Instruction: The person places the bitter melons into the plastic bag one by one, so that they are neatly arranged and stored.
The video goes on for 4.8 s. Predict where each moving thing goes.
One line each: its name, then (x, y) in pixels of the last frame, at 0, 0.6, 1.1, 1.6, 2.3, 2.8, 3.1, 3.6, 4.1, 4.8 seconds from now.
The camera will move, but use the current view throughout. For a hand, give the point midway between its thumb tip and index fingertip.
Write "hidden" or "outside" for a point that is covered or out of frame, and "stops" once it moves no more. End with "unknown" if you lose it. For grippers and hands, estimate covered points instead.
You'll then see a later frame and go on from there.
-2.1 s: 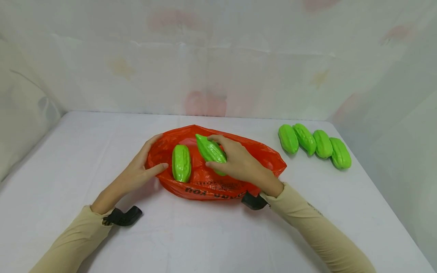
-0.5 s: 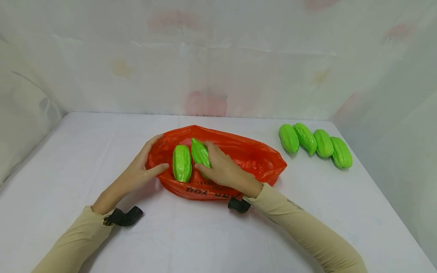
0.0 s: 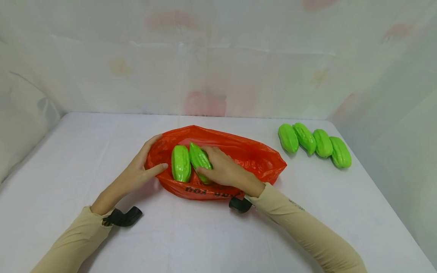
right hand: (192, 158) (193, 159) (192, 165) (194, 166) (207, 165) (216, 161) (221, 157) (237, 146) (253, 136) (267, 129)

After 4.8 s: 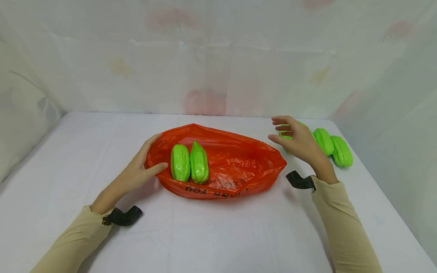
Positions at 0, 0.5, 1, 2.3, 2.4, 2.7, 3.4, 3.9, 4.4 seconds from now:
right hand: (267, 128) (274, 130) (279, 133) (284, 137) (283, 138) (280, 138) stops

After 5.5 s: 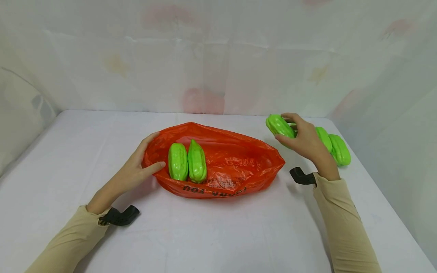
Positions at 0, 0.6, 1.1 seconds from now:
right hand: (275, 126) (273, 125) (266, 126)

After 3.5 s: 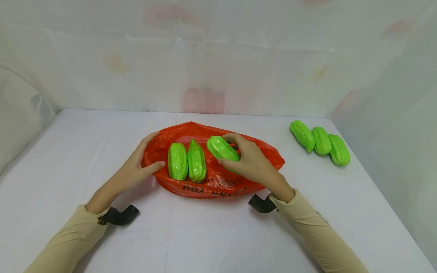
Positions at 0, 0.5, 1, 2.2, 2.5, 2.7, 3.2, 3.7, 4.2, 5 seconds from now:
green bitter melon: (224, 153) (221, 155) (217, 158) (214, 160) stops
right hand: (216, 150) (213, 148) (209, 149) (208, 152) (208, 152) (208, 153) (213, 152) (217, 154) (222, 151) (244, 136)

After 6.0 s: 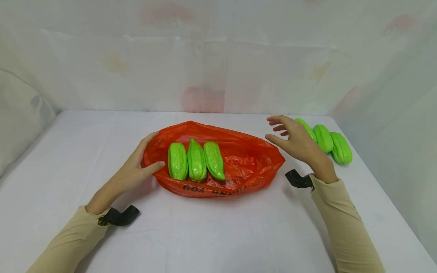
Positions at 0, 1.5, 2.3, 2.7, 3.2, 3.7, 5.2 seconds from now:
green bitter melon: (306, 132) (306, 132) (306, 132) (303, 131) (303, 131) (301, 133) (298, 136)
right hand: (263, 129) (282, 128) (294, 128) (297, 130) (298, 132) (298, 133) (291, 134)

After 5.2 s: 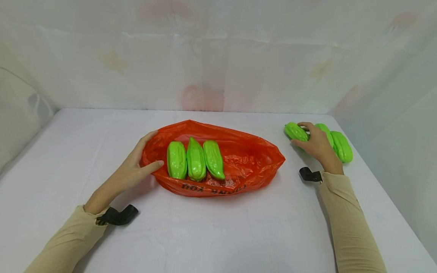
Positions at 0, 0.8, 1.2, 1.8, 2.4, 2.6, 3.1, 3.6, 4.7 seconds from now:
green bitter melon: (298, 135) (296, 135) (294, 134) (290, 132) (287, 130) (286, 129) (283, 127) (277, 127) (257, 135)
right hand: (292, 133) (290, 131) (287, 129) (284, 127) (279, 124) (278, 123) (274, 122) (268, 121) (247, 132)

